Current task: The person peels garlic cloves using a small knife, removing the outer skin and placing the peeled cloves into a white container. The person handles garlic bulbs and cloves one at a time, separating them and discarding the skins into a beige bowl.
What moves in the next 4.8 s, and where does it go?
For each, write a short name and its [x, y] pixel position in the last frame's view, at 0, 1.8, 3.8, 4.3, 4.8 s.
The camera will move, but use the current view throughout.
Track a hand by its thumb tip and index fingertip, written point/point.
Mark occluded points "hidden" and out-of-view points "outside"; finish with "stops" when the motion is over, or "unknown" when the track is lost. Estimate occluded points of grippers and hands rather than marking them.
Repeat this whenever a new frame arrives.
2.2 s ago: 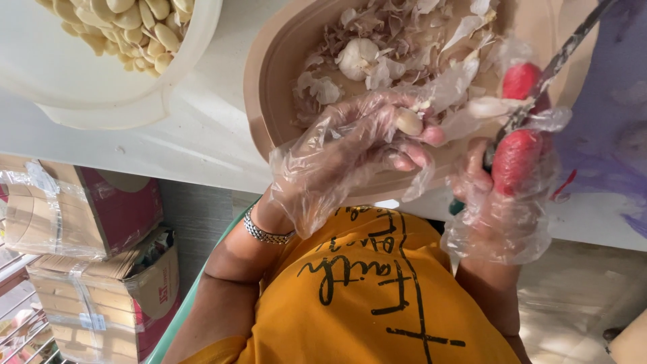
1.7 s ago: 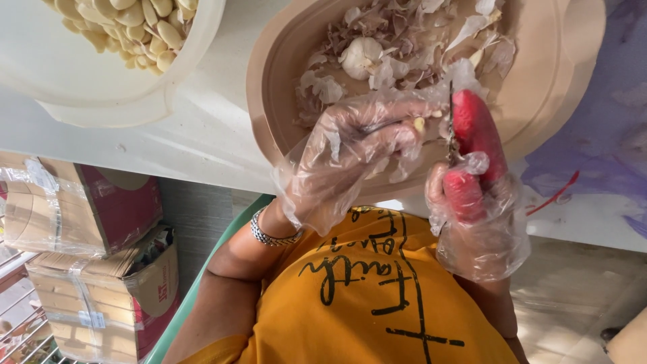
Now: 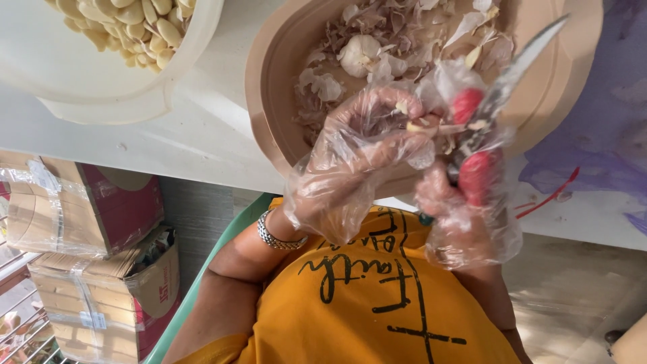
small knife: [487, 109] [466, 141] [452, 139] [457, 140] [433, 141]
small garlic clove: [417, 126] [410, 124] [434, 135] [438, 126] [437, 120]
left hand: [403, 150]/[420, 114] [397, 141]/[418, 115] [406, 139]/[425, 114] [342, 123]/[418, 116] [403, 135]/[419, 105]
right hand: [469, 152]/[430, 126] [474, 167]/[463, 134] [455, 166]/[455, 116] [473, 143]/[458, 139] [440, 167]/[461, 113]

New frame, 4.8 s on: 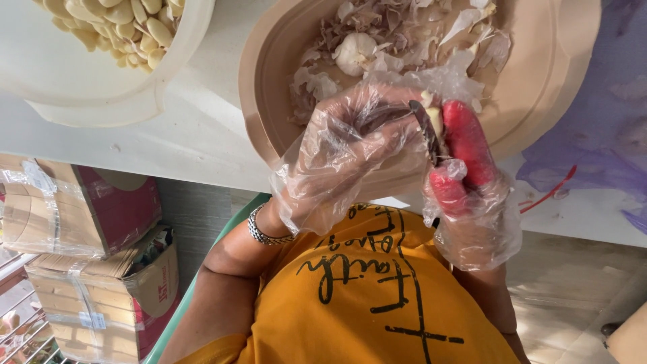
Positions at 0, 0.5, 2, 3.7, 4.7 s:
small knife: [431, 140] [442, 124] [465, 134] [446, 134] [437, 133]
small garlic clove: [434, 118] [435, 113] [425, 120] [422, 114] [420, 118]
left hand: [400, 134]/[415, 103] [404, 131]/[426, 101] [405, 129]/[416, 97] [400, 133]/[415, 96] [375, 148]/[401, 111]
right hand: [438, 166]/[458, 110] [444, 163]/[462, 129] [476, 154]/[468, 96] [472, 145]/[462, 118] [468, 166]/[447, 107]

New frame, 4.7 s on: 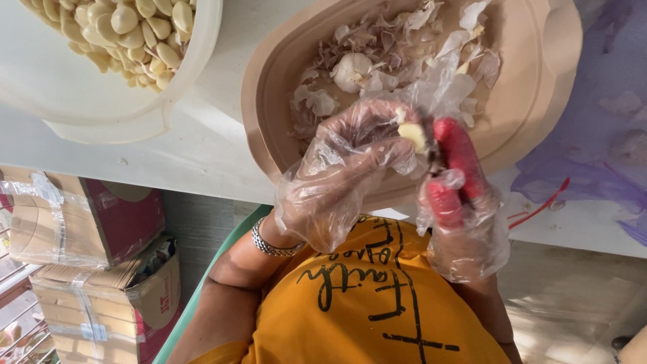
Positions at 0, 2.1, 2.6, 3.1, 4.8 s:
small knife: [432, 147] [491, 117] [421, 149] [434, 144] [497, 120]
small garlic clove: [412, 134] [399, 121] [415, 123] [417, 131] [81, 41]
left hand: [371, 162]/[394, 127] [373, 125]/[391, 109] [382, 134]/[396, 116] [382, 141]/[413, 123] [92, 38]/[73, 8]
right hand: [462, 178]/[440, 123] [510, 163]/[484, 138] [449, 167]/[431, 136] [468, 179]/[441, 143] [505, 164]/[506, 108]

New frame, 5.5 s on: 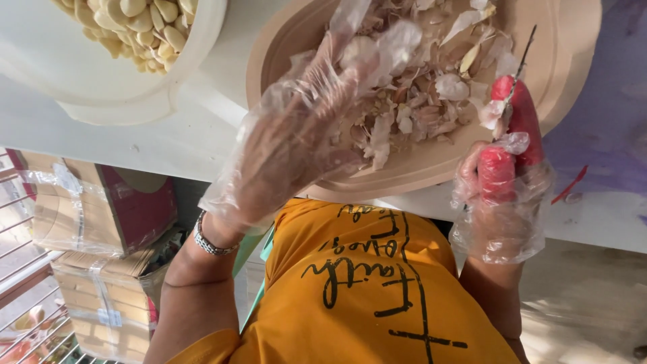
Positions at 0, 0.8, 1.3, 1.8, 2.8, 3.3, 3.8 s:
small knife: [508, 99] [460, 113] [430, 134] [408, 154] [433, 141] [432, 144] [433, 147]
garlic piece with loose white skin: [385, 77] [395, 86] [397, 77] [391, 74] [396, 87] [399, 94] [393, 91]
left hand: [355, 147]/[367, 56] [381, 109]/[407, 122] [364, 95]/[408, 100] [352, 93]/[395, 83] [353, 90]/[389, 104] [362, 88]/[400, 110] [316, 125]/[376, 74]
right hand: [523, 157]/[507, 92] [493, 140]/[468, 110] [451, 186]/[450, 135] [434, 194]/[430, 152] [450, 187]/[447, 145] [450, 197]/[448, 152] [451, 195]/[453, 152]

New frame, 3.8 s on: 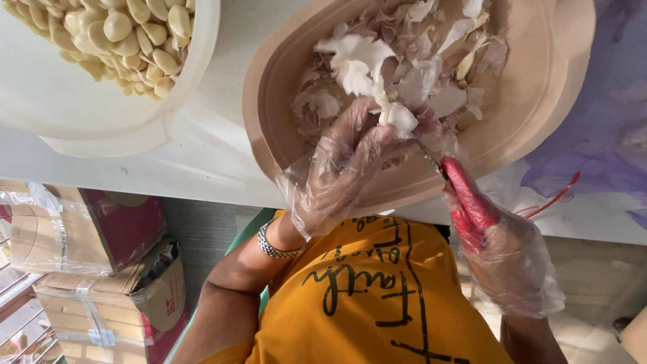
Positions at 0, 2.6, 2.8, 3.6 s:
small knife: [433, 162] [433, 174] [432, 179] [461, 105]
garlic piece with loose white skin: [398, 117] [402, 120] [391, 112] [401, 163]
left hand: [319, 153]/[378, 97] [390, 157]/[369, 121] [356, 130]/[381, 112] [408, 171]/[404, 142]
right hand: [453, 208]/[454, 167] [502, 239]/[458, 183] [489, 221]/[438, 191] [476, 142]/[449, 111]

